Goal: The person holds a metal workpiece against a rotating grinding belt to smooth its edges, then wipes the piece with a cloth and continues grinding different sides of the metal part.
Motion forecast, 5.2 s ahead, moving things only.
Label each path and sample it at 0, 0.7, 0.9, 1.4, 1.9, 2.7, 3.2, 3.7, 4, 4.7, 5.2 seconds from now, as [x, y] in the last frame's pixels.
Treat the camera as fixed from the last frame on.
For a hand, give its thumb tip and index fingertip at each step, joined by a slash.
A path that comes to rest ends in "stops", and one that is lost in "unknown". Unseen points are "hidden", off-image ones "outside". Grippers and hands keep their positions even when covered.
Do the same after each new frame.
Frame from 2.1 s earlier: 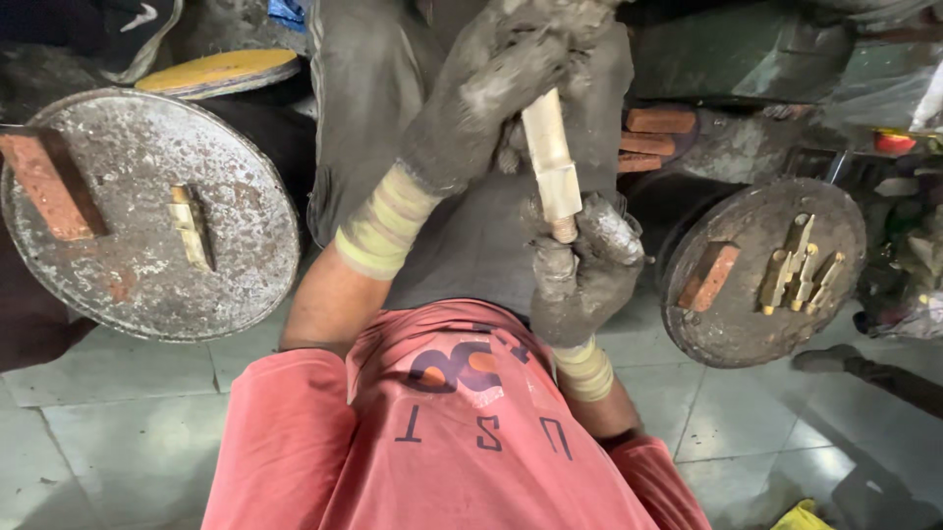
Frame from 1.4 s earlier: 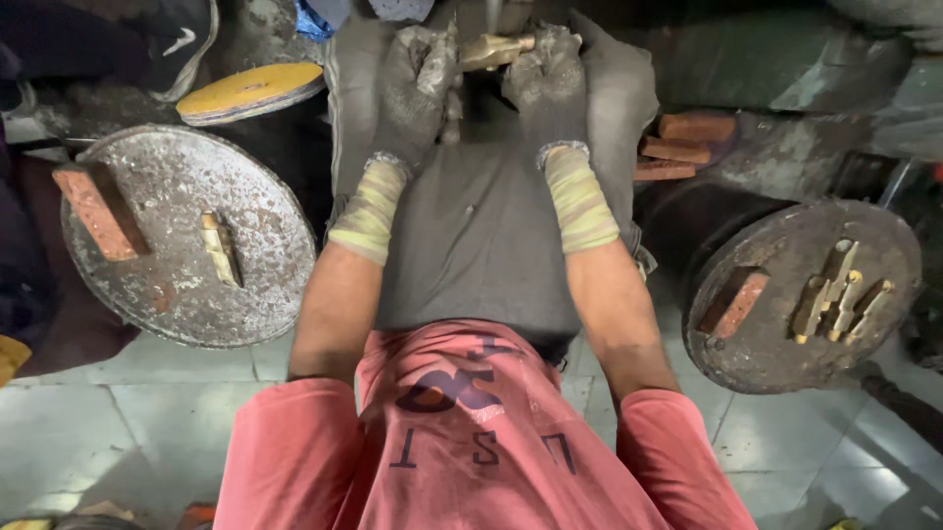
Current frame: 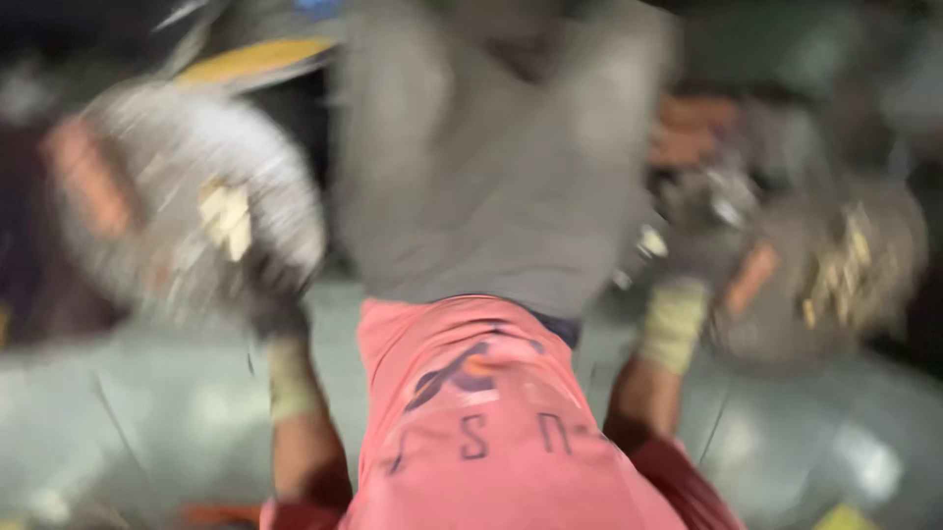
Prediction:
brass tap body: [236, 224] [233, 230] [236, 216] [263, 260] stops
brass tap body: [833, 259] [833, 259] [825, 250] [788, 261] [715, 151] [510, 137] [533, 51] [542, 27] [523, 9] [544, 106] [613, 192]
reddish-brown polishing compound bar: [750, 280] [750, 280] [750, 280] [750, 280] [750, 280] [790, 231] [650, 171] [519, 92] [524, 80] [777, 262] [771, 287]
left hand: [236, 264]/[255, 244] [271, 140]/[246, 110] [282, 150]/[256, 117] [301, 162]/[282, 132] [453, 118]/[456, 82] [445, 133]/[436, 102] [470, 22]/outside outside outside [464, 57]/[488, 41] [524, 132]/[552, 111]
right hand: [747, 202]/[727, 189] [802, 264]/[853, 268] [798, 272]/[850, 270] [776, 275]/[791, 277] [772, 177]/[753, 138] [757, 214]/[799, 221] [723, 146]/[689, 126] [536, 76]/[516, 71] [539, 64]/[522, 56] [751, 246]/[818, 248] [607, 217]/[643, 152]

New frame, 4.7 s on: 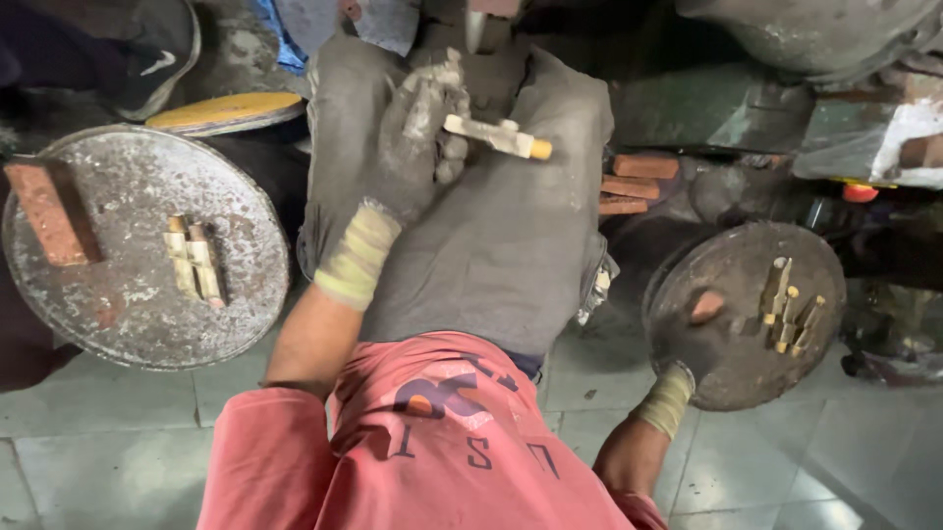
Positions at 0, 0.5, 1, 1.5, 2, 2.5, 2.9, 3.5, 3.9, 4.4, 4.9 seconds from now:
brass tap body: [498, 137] [554, 211] [512, 212] [538, 177] [518, 99] [522, 104] [520, 103] [505, 101] [506, 155] [461, 93] [465, 99]
reddish-brown polishing compound bar: [706, 308] [704, 331] stops
left hand: [430, 89]/[453, 80] [480, 154]/[505, 141] [413, 126]/[445, 96] [453, 138]/[481, 116] [476, 84]/[497, 85] [484, 90]/[494, 92] [483, 92]/[492, 91] [467, 86]/[476, 96] [451, 171]/[457, 137] [423, 92]/[427, 84] [433, 94]/[435, 87]
right hand: [683, 292]/[738, 296] [551, 237]/[583, 184] [503, 235]/[524, 199] [553, 207]/[572, 166] [514, 107]/[525, 92] [518, 111]/[534, 93] [503, 104]/[539, 73] [517, 86]/[515, 92] [551, 134]/[533, 121] [459, 107]/[476, 90] [470, 101]/[487, 89]

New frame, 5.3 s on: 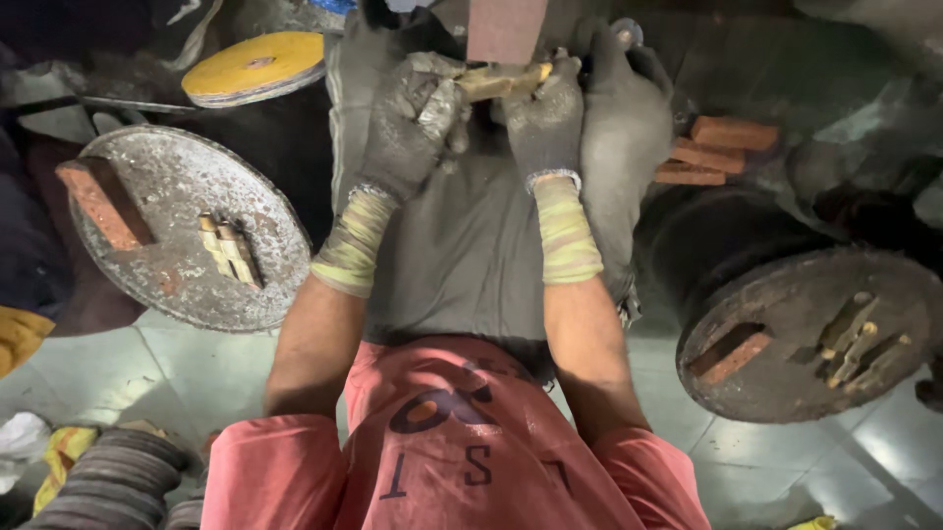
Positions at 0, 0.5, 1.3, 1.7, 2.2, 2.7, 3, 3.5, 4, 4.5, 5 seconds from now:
brass tap body: [501, 79] [516, 85] [487, 251] [543, 129] [560, 89] [559, 93] [555, 90] [532, 117] [554, 308] [542, 271] [550, 149]
left hand: [453, 92]/[455, 77] [464, 95]/[471, 95] [423, 170]/[453, 154] [481, 80]/[490, 40] [500, 41]/outside [502, 44]/[511, 4] [500, 46]/[510, 7] [460, 82]/[475, 36] [461, 270]/[483, 194] [453, 212]/[473, 138] [483, 91]/[502, 51]
right hand: [513, 73]/[543, 55] [542, 71]/[571, 53] [524, 290]/[508, 248] [562, 158]/[567, 128] [643, 89]/[586, 90] [612, 89]/[584, 88] [577, 93]/[591, 86] [554, 147]/[568, 108] [570, 341]/[602, 275] [559, 296]/[590, 245] [593, 163]/[576, 138]

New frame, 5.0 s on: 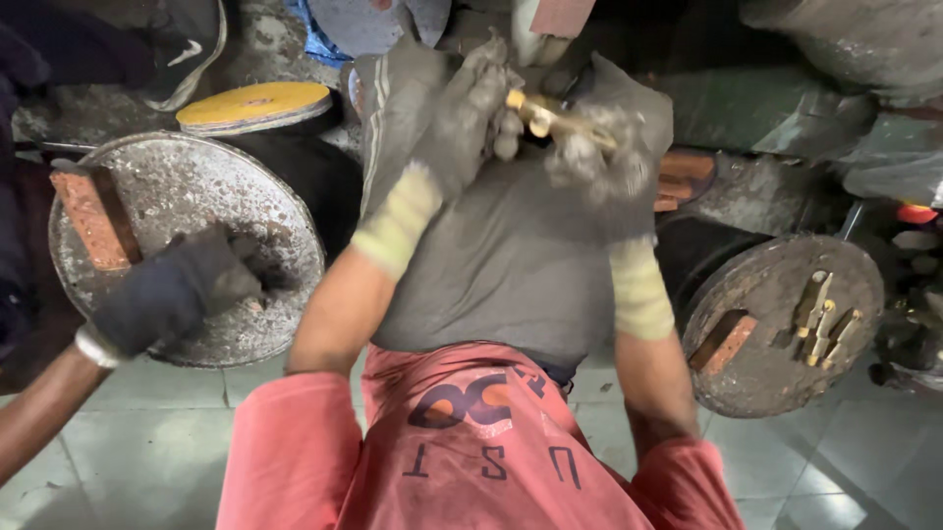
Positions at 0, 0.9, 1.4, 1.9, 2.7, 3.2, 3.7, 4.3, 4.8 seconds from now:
brass tap body: [558, 121] [554, 90] [551, 90] [547, 79] [592, 219] [598, 227] [527, 184] [537, 194] [494, 60]
left hand: [494, 75]/[504, 47] [496, 52]/[494, 23] [497, 55]/[498, 25] [497, 48]/[500, 18] [507, 180]/[518, 132] [522, 190]/[528, 131] [462, 174]/[470, 117] [482, 230]/[490, 177] [463, 61]/[471, 61]
right hand: [608, 116]/[583, 107] [590, 89]/[569, 97] [561, 91]/[567, 83] [549, 81]/[565, 68] [605, 244]/[618, 192] [609, 256]/[631, 209] [559, 212]/[549, 153] [533, 185]/[561, 132] [476, 103]/[488, 89]

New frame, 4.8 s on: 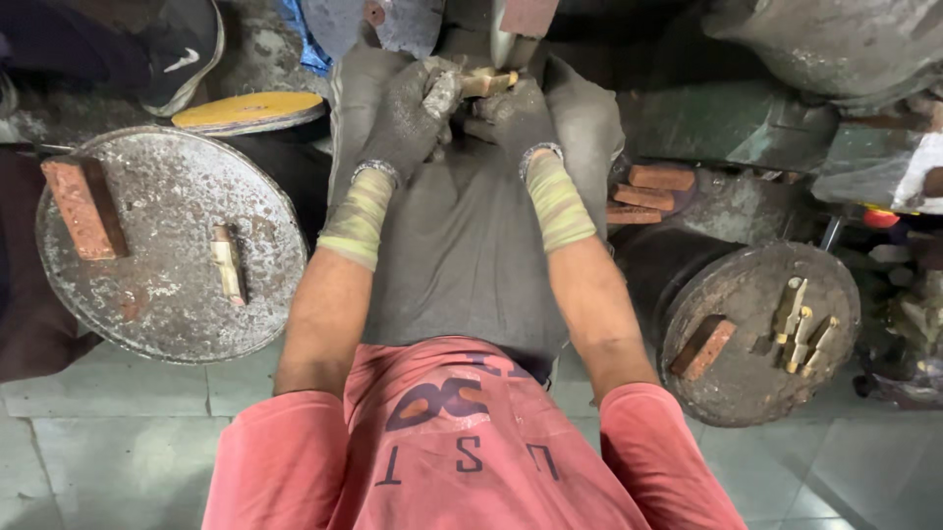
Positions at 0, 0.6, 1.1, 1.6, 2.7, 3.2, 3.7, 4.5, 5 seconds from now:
brass tap body: [485, 82] [492, 92] [496, 91] [503, 88] [520, 198] [478, 196] [498, 166] [484, 80] [485, 85]
left hand: [454, 81]/[461, 81] [463, 77]/[471, 74] [468, 79]/[474, 79] [473, 77]/[476, 87] [488, 253]/[497, 207] [424, 136]/[459, 142] [431, 160]/[430, 135] [443, 50]/[432, 10] [443, 52]/[436, 7]
right hand: [468, 123]/[480, 111] [483, 111]/[485, 105] [498, 103]/[497, 88] [508, 92]/[511, 86] [542, 204]/[545, 156] [482, 231]/[486, 163] [520, 175]/[515, 139] [481, 88]/[475, 94] [485, 96]/[478, 94]

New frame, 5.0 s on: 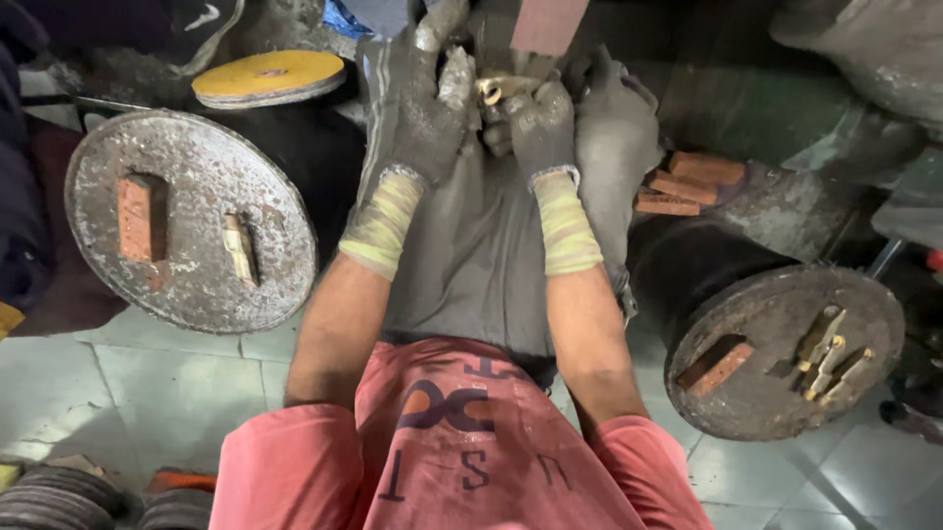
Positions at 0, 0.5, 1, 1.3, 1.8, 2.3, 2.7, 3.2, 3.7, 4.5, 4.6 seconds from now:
brass tap body: [510, 88] [530, 76] [510, 59] [500, 84] [485, 245] [512, 261] [535, 234] [518, 217] [496, 80] [549, 48] [551, 57]
reddish-brown polishing compound bar: [716, 367] [716, 367] [716, 367] [716, 367] [716, 367] [716, 367] [716, 367] [733, 343] [629, 214] [523, 119] [534, 128]
left hand: [460, 64]/[455, 12] [486, 51]/outside [482, 56]/[471, 16] [454, 53]/[456, 16] [405, 228]/[400, 182] [441, 270]/[438, 195] [456, 217]/[469, 184] [464, 185]/[491, 162] [439, 72]/[446, 46] [489, 16]/outside [493, 25]/outside
right hand: [512, 90]/[505, 88] [530, 97]/[526, 90] [518, 74]/[511, 67] [525, 97]/[522, 78] [508, 256]/[515, 235] [538, 268]/[571, 213] [560, 270]/[583, 218] [716, 315]/[764, 327] [673, 208]/[628, 181] [541, 93]/[518, 84] [563, 98]/[526, 94]

